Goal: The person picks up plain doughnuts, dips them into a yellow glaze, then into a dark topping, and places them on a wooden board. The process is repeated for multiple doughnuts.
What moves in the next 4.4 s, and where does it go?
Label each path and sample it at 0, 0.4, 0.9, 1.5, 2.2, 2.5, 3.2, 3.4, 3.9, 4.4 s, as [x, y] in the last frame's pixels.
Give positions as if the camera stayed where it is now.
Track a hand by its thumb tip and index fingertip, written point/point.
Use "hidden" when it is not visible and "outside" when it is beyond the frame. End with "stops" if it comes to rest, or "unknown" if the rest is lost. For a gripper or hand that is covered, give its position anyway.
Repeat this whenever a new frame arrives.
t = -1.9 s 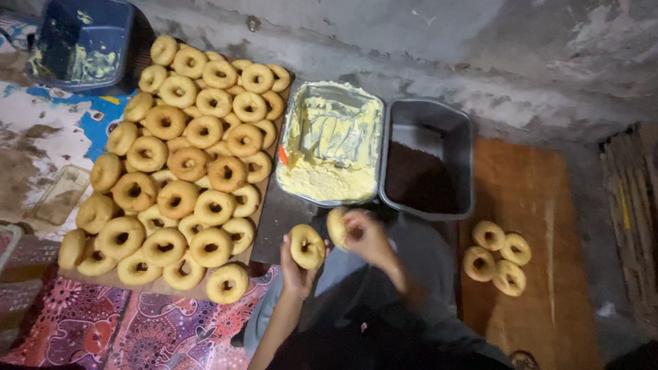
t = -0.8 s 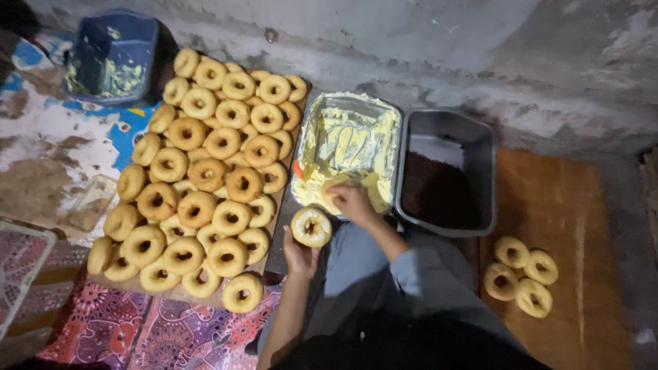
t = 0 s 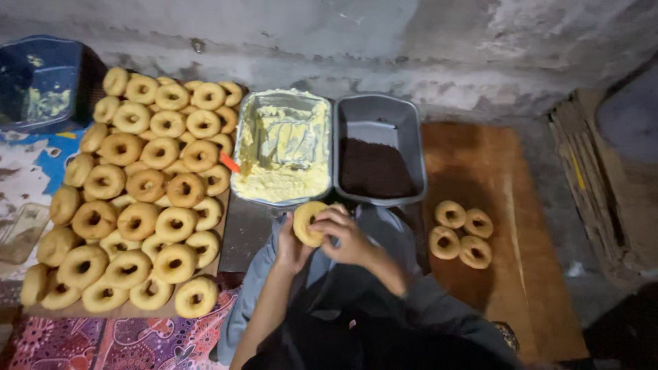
ring doughnut: [311, 223] [328, 220] [355, 186] [396, 192] [552, 367] [537, 349] stops
ring doughnut: [301, 225] [312, 218] [304, 218] [320, 238] [312, 229] [316, 233] [361, 206] [374, 176] [424, 199] [572, 331]
left hand: [287, 214]/[312, 210] [303, 218]/[321, 211] [281, 214]/[300, 206] [299, 232]/[320, 226] [298, 223]/[315, 218] [301, 226]/[319, 221] [309, 220]/[329, 220] [308, 214]/[324, 211] [201, 194]/[228, 183] [310, 243]/[309, 237]
right hand: [328, 234]/[322, 224] [329, 228]/[332, 209] [360, 193]/[354, 175] [411, 194]/[407, 184] outside [558, 366]/[563, 363] [378, 201]/[371, 193] [375, 174]/[375, 168] [448, 202]/[441, 198] [595, 344]/[596, 336]

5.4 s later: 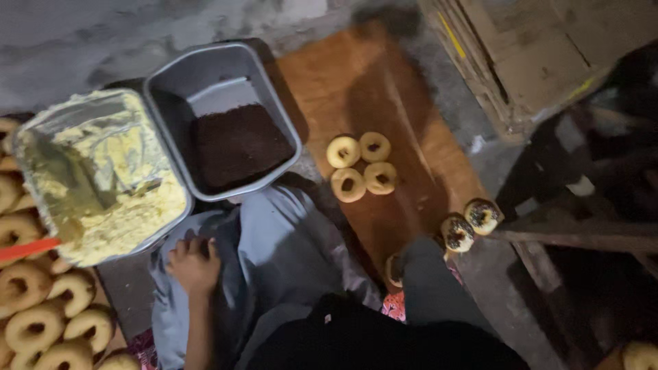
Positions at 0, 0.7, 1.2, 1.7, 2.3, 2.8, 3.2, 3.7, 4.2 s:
ring doughnut: [380, 178] [336, 189] [256, 237] [104, 219] [96, 246] [96, 261] [106, 299] [99, 282] [124, 284]
ring doughnut: [347, 185] [328, 196] [254, 243] [139, 311] [110, 290] [113, 285] [121, 297] [112, 299] [106, 297]
left hand: [212, 243]/[203, 241] [275, 247]/[274, 238] [232, 248]/[240, 230] [133, 315]/[141, 301] [79, 307]/[101, 275] [88, 297]/[100, 269] [98, 295]/[116, 269] [77, 307]/[103, 275] [139, 315]/[118, 284]
right hand: [399, 175]/[404, 170] [339, 187]/[337, 181] [276, 217]/[265, 212] [123, 232]/[111, 217] [115, 256]/[94, 249] [125, 265]/[104, 257] [144, 291]/[102, 286] [135, 289]/[95, 287] [150, 290]/[131, 254]

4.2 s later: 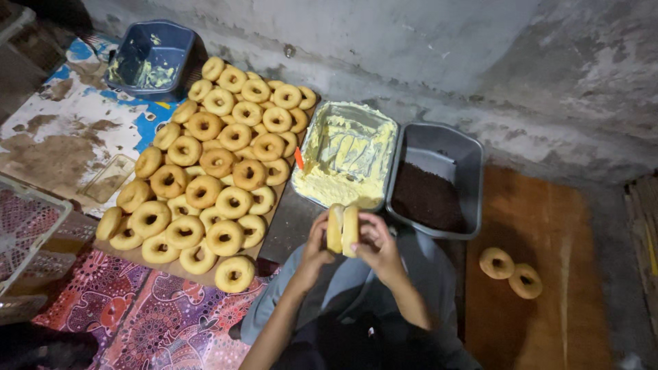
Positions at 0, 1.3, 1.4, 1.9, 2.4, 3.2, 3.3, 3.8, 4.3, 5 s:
ring doughnut: [351, 230] [383, 220] [404, 213] [437, 199] [453, 228] outside outside hidden hidden outside
ring doughnut: [335, 228] [350, 254] [356, 251] [354, 254] [356, 255] [367, 263] [364, 266] [388, 265] [425, 213] [521, 366]
left hand: [334, 255]/[338, 226] [331, 245]/[349, 242] [332, 247]/[349, 241] [338, 250]/[353, 245] [337, 249]/[352, 243] [348, 254]/[367, 251] [345, 256]/[364, 255] [365, 247]/[377, 251] [357, 234]/[369, 233] [361, 235]/[365, 247]
right hand: [352, 246]/[360, 217] [364, 237]/[375, 214] [377, 227]/[388, 205] [429, 200]/[426, 192] [470, 231]/[463, 222] outside outside [416, 255]/[404, 251] [421, 216]/[423, 211] outside/[542, 369]

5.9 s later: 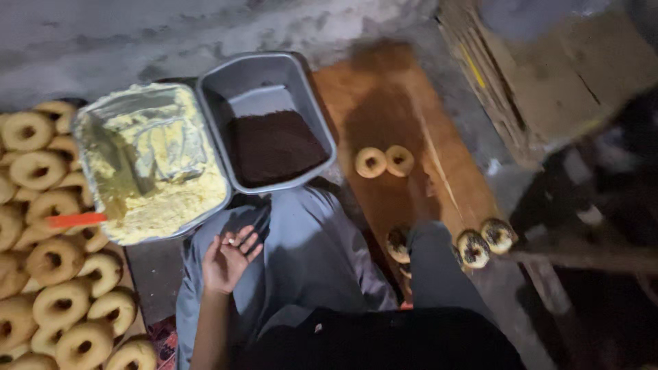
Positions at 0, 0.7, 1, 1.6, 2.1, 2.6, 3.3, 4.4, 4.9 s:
ring doughnut: [399, 160] [352, 171] [275, 240] [205, 232] [162, 199] [177, 197] [178, 259] [320, 166] [395, 214]
ring doughnut: [370, 162] [343, 181] [251, 238] [216, 291] [152, 281] [177, 261] [185, 267] [229, 250] [220, 245]
left hand: [216, 236]/[229, 243] [234, 243]/[242, 224] [245, 270]/[233, 220] [193, 304]/[175, 271] [134, 290]/[141, 279] [140, 280]/[152, 260] [144, 282]/[168, 256] [195, 255]/[216, 239] [188, 248]/[213, 228]
right hand: [410, 162]/[414, 161] [348, 165]/[352, 157] [274, 238]/[262, 225] [202, 258]/[185, 239] [138, 214]/[130, 198] [155, 226]/[144, 210] [186, 276]/[165, 261] [332, 161]/[323, 154] [404, 216]/[409, 206]

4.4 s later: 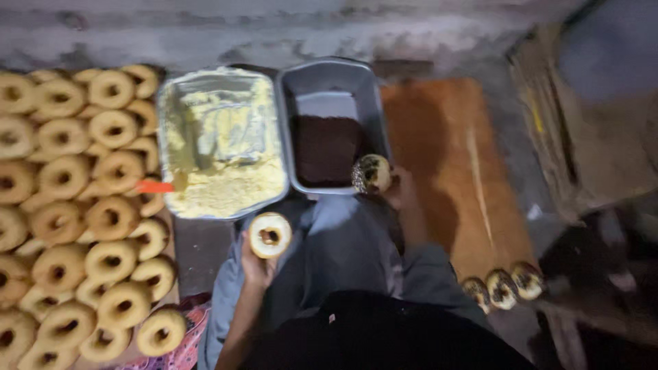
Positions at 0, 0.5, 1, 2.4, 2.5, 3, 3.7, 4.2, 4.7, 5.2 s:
ring doughnut: [371, 174] [435, 236] [428, 247] stops
ring doughnut: [269, 235] [269, 230] [329, 258] [423, 221] stops
ring doughnut: [123, 304] [123, 304] [123, 304] [123, 304] [123, 304] [123, 304] [123, 304] [123, 290] [212, 256] [200, 204]
ring doughnut: [160, 333] [160, 333] [160, 333] [160, 333] [160, 333] [160, 333] [160, 333] [143, 281] [196, 255] [203, 237]
left hand: [243, 234]/[264, 223] [244, 226]/[268, 212] [311, 232]/[333, 234] [273, 222]/[290, 214] [272, 222]/[289, 214] [270, 225]/[288, 216] [146, 332]/[114, 364] [131, 287]/[101, 306] [178, 259]/[197, 243] [178, 239]/[194, 222]
right hand: [389, 172]/[380, 164] [444, 240]/[450, 230] [376, 236]/[359, 230] [440, 222]/[445, 216] [441, 230]/[454, 222] [416, 252]/[445, 222] [402, 223]/[432, 199] [335, 202]/[344, 181] [228, 260]/[214, 243] [213, 215]/[201, 203]

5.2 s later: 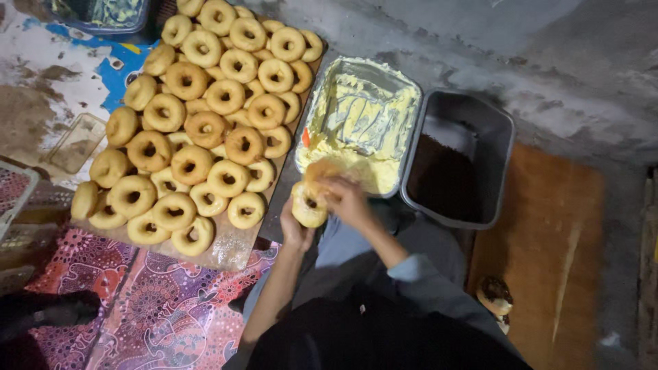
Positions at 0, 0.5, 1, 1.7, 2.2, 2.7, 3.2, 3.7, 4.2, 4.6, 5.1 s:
ring doughnut: [323, 177] [351, 170] [358, 211] [400, 208] [449, 194] [468, 219] [501, 280] [504, 284] stops
ring doughnut: [309, 205] [319, 206] [341, 208] [365, 219] [369, 231] [368, 230] [371, 230] [406, 252] [436, 198] [515, 254] [501, 263]
left hand: [291, 196]/[308, 187] [297, 202]/[316, 192] [329, 207]/[343, 197] [349, 214]/[368, 206] [353, 219]/[373, 216] [355, 220]/[374, 218] [358, 219]/[378, 218] [391, 229]/[403, 238] [370, 221]/[383, 222] stops
right hand: [329, 191]/[326, 177] [338, 185]/[340, 171] [358, 236]/[367, 219] [390, 231]/[398, 209] [440, 198]/[439, 187] [496, 226]/[485, 213] [521, 300]/[526, 296] [433, 241]/[427, 222] [432, 204]/[433, 195] [540, 264]/[531, 252] [513, 283]/[539, 284]

